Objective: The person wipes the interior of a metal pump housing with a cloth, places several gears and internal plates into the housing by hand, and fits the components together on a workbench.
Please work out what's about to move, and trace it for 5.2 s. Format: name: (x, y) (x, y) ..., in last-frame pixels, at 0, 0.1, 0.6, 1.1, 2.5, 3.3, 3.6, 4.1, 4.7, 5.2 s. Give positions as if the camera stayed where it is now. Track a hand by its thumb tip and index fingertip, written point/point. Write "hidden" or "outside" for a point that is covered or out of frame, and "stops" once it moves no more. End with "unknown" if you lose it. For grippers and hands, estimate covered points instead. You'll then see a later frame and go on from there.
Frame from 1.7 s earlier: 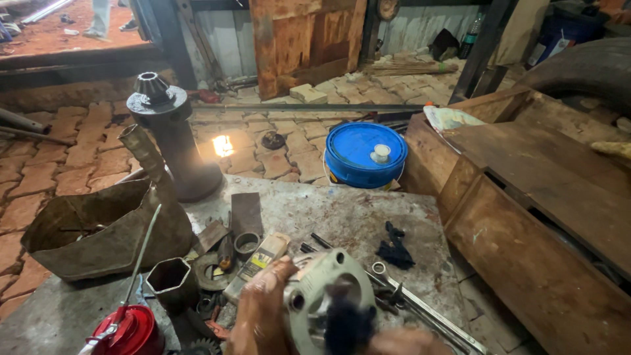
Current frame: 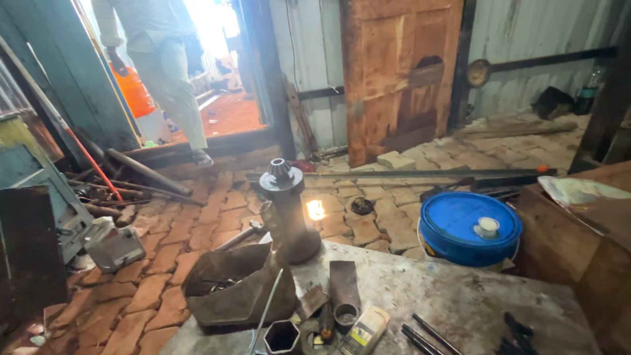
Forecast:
silver metal pump housing: hidden hidden outside outside outside (362, 341) (345, 343) (363, 348) (363, 353) outside
large dark blue cloth: hidden hidden (526, 352) outside outside (474, 344) outside outside outside outside
left hand: outside/(400, 353) outside outside/(360, 333) outside/(395, 350) outside/(341, 318) outside/(302, 288) outside/(293, 292) outside/(314, 291) outside/(318, 295) outside/(328, 301)
right hand: outside outside outside/(561, 354) outside outside outside outside outside outside outside

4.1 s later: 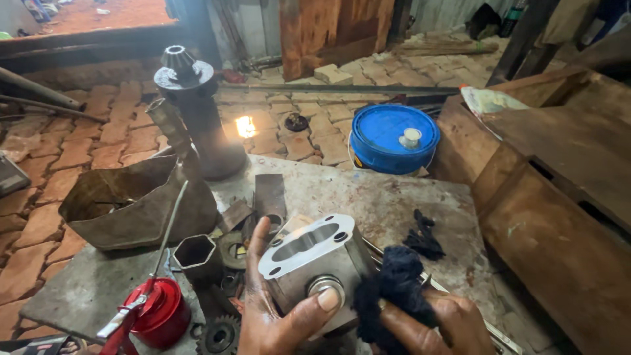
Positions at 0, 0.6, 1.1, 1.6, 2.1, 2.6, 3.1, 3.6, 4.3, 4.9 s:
silver metal pump housing: (315, 271) (315, 275) (325, 279) (331, 283) (340, 277) (330, 272) (327, 274) (329, 274) (338, 276) (352, 285)
large dark blue cloth: (394, 294) (382, 296) (395, 296) (405, 290) (415, 287) (404, 303) (403, 302) (411, 289) (372, 326) (386, 324)
left hand: (322, 299)/(271, 220) (327, 307)/(274, 223) (341, 316)/(284, 229) (357, 325)/(286, 231) (371, 328)/(282, 223) (366, 321)/(262, 219) (361, 322)/(263, 223) (359, 321)/(265, 220) (372, 309)/(270, 244) (378, 344)/(305, 261)
right hand: (383, 336)/(386, 308) (364, 318)/(410, 299) (372, 352)/(381, 319) (381, 342)/(398, 301) (409, 320)/(407, 285) (404, 342)/(396, 309) (400, 338)/(394, 306) (398, 329)/(403, 291) outside/(356, 353) outside/(374, 335)

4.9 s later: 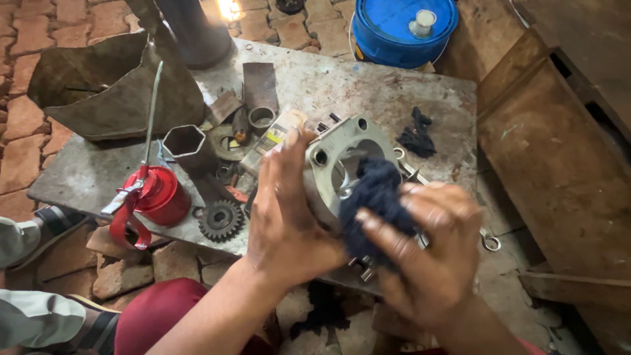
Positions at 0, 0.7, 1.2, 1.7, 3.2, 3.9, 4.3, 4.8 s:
silver metal pump housing: (345, 168) (352, 198) (357, 205) (376, 204) (365, 171) (388, 176) (373, 153) (363, 166)
large dark blue cloth: (378, 205) (389, 183) (390, 177) (419, 160) (422, 165) (401, 227) (489, 134) (382, 115)
left hand: (366, 226)/(293, 135) (377, 256)/(344, 172) (373, 255)/(370, 184) (378, 248)/(324, 159) (333, 211)/(287, 121) (368, 217)/(363, 133) (359, 198)/(346, 121) (372, 186)/(352, 125)
right hand: (373, 255)/(365, 214) (399, 245)/(387, 195) (382, 233)/(383, 186) (427, 177)/(401, 172) (338, 232)/(407, 156) (446, 144)/(389, 151) (494, 144)/(483, 131) (359, 198)/(377, 137)

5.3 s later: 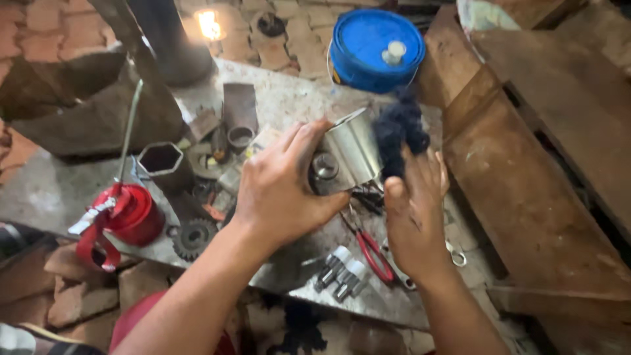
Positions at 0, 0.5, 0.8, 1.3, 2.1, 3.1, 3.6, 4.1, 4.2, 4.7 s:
silver metal pump housing: (347, 153) (350, 165) (354, 161) (366, 168) (345, 141) (348, 131) (340, 146) (328, 119) (327, 123) (329, 146)
large dark blue cloth: (399, 133) (391, 119) (419, 128) (403, 140) (368, 159) (425, 103) (372, 112) (366, 155) (393, 140) (359, 132)
left hand: (344, 194)/(328, 124) (341, 207)/(335, 131) (342, 203)/(332, 129) (354, 204)/(354, 115) (344, 169)/(331, 112) (343, 167)/(331, 101) (343, 176)/(333, 112) (331, 152)/(304, 90) (325, 154)/(306, 94) (321, 173)/(324, 116)
right hand: (389, 181)/(397, 138) (388, 168)/(403, 137) (484, 165)/(426, 119) (353, 192)/(391, 132) (324, 259)/(351, 170) (366, 190)/(380, 113) (338, 187)/(359, 116) (336, 214)/(375, 153) (343, 210)/(400, 142) (314, 204)/(352, 134)

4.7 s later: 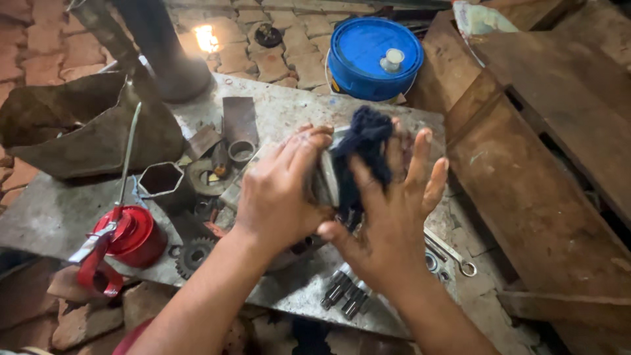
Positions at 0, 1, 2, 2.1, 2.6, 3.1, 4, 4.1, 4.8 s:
silver metal pump housing: (333, 168) (335, 160) (317, 154) (316, 154) (312, 149) (324, 155) (324, 159) (318, 157) (322, 144)
large dark blue cloth: (362, 153) (346, 168) (410, 172) (409, 171) (353, 180) (387, 153) (370, 153) (373, 158) (318, 204)
left hand: (328, 193)/(327, 140) (325, 183)/(316, 133) (308, 150)/(306, 128) (302, 144)/(303, 128) (295, 137)/(303, 128) (311, 150)/(312, 138) (310, 149)/(310, 142) (301, 142)/(306, 134) (287, 130)/(299, 130)
right hand: (322, 227)/(355, 155) (315, 276)/(343, 189) (400, 190)/(431, 143) (400, 191)/(443, 146) (365, 204)/(357, 171) (382, 184)/(375, 153) (372, 173)/(355, 140) (384, 182)/(367, 150) (335, 228)/(314, 197)

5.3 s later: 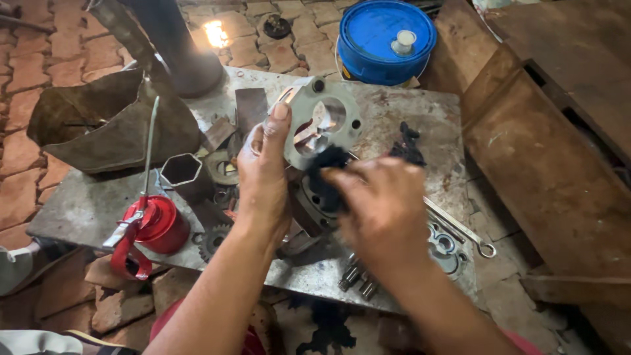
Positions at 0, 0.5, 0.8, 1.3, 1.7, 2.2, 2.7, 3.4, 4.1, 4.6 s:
silver metal pump housing: (320, 123) (316, 124) (288, 108) (254, 115) (263, 117) (264, 120) (265, 121) (277, 127) (279, 129) (337, 165)
large dark blue cloth: (328, 177) (301, 205) (392, 163) (472, 136) (411, 151) stops
left hand: (280, 108)/(300, 112) (270, 109)/(299, 113) (229, 101)/(262, 92) (186, 109)/(228, 97) (205, 108)/(244, 95) (201, 109)/(245, 100) (209, 113)/(242, 97) (219, 114)/(256, 105) (215, 114)/(264, 105) (273, 140)/(323, 130)
right hand: (350, 206)/(330, 171) (318, 236)/(301, 200) (408, 170)/(406, 146) (467, 135)/(482, 116) (447, 139)/(456, 121) (414, 149)/(417, 135) (436, 144)/(439, 131) (446, 148)/(445, 136) (395, 167)/(402, 134) (371, 203)/(363, 135)

